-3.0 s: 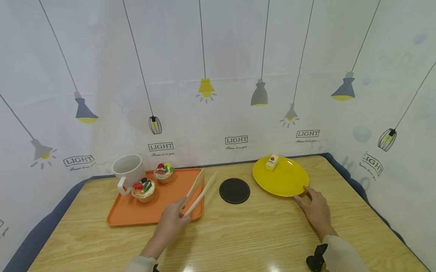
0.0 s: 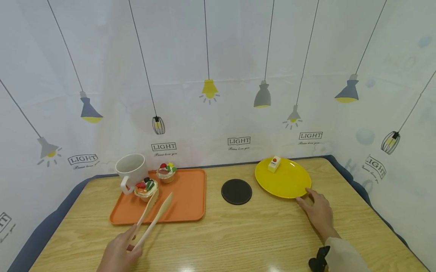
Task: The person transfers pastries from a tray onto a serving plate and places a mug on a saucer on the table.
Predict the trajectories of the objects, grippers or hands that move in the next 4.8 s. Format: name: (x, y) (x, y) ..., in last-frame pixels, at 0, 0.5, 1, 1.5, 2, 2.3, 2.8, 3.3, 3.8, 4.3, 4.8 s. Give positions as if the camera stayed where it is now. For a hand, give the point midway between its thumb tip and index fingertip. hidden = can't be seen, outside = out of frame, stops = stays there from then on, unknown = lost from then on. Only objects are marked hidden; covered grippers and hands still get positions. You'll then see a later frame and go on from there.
cream-colored serving tongs: (149, 221) (146, 224) (141, 227) (129, 234) (128, 232) (129, 230) (130, 227) (132, 225) (134, 222) stops
left hand: (144, 231) (139, 238) (134, 244) (125, 252) (123, 250) (123, 247) (126, 241) (129, 239) (131, 237) stops

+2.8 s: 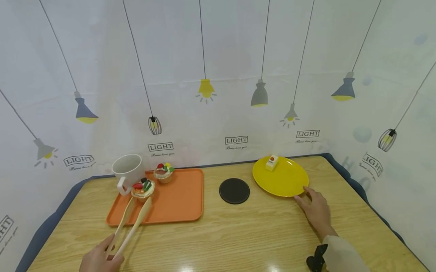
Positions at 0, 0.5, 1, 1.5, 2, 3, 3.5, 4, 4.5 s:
left hand: (124, 242) (126, 240) (128, 237) (130, 236) (131, 236) (130, 235) (131, 238) stops

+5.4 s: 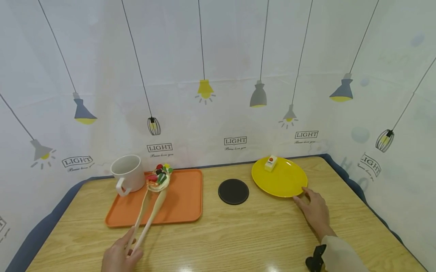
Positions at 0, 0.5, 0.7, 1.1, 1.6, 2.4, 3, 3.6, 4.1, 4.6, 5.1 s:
cream-colored serving tongs: (146, 219) (153, 217) (156, 215) (166, 212) (176, 209) (193, 205) (204, 203) (212, 201) (219, 199) (224, 198) (228, 196)
cream cupcake with red, black and green toppings: (158, 182) (166, 180) (169, 178) (179, 176) (189, 174) (206, 172) (217, 170) (226, 169) (232, 168) (238, 167) (243, 166)
left hand: (141, 234) (149, 231) (151, 229) (160, 225) (169, 221) (186, 218) (197, 214) (206, 212) (211, 210) (217, 207) (222, 205)

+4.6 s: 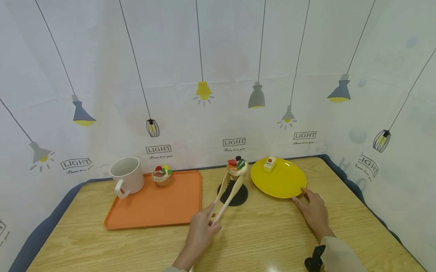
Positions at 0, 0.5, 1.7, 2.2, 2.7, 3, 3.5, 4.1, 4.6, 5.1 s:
cream-colored serving tongs: (223, 199) (227, 197) (242, 194) (245, 193) (249, 192) (252, 192) (256, 192) (260, 190) (261, 190) (264, 189)
cream cupcake with red, black and green toppings: (237, 168) (242, 167) (255, 166) (259, 166) (264, 167) (266, 167) (271, 168) (274, 168) stops
left hand: (216, 208) (221, 206) (233, 202) (237, 200) (241, 200) (242, 200) (247, 199) (251, 198) (253, 197) (255, 197)

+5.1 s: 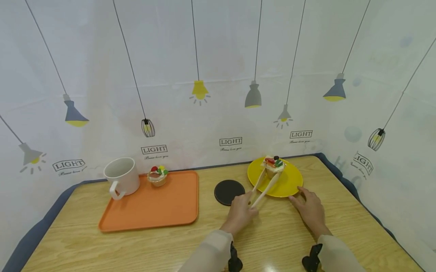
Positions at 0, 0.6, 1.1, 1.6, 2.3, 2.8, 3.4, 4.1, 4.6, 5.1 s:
cream-colored serving tongs: (261, 188) (263, 186) (266, 184) (267, 182) (269, 181) (269, 181) (270, 181) (270, 181) (269, 181) (264, 182)
cream cupcake with red, black and green toppings: (274, 166) (277, 165) (280, 164) stops
left hand: (253, 197) (256, 196) (259, 192) (261, 191) (264, 190) (265, 191) (266, 193) (266, 194) (264, 194) (259, 193)

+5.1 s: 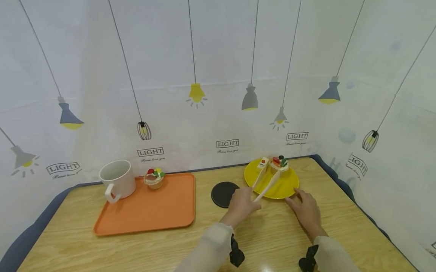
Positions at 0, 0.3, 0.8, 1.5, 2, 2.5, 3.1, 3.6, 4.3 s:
cream-colored serving tongs: (261, 184) (257, 184) (247, 185) (241, 185) (238, 186) (231, 188) (224, 188) (217, 189) (211, 190)
left hand: (256, 195) (251, 193) (242, 195) (234, 193) (231, 194) (226, 195) (218, 196) (212, 197) (205, 199)

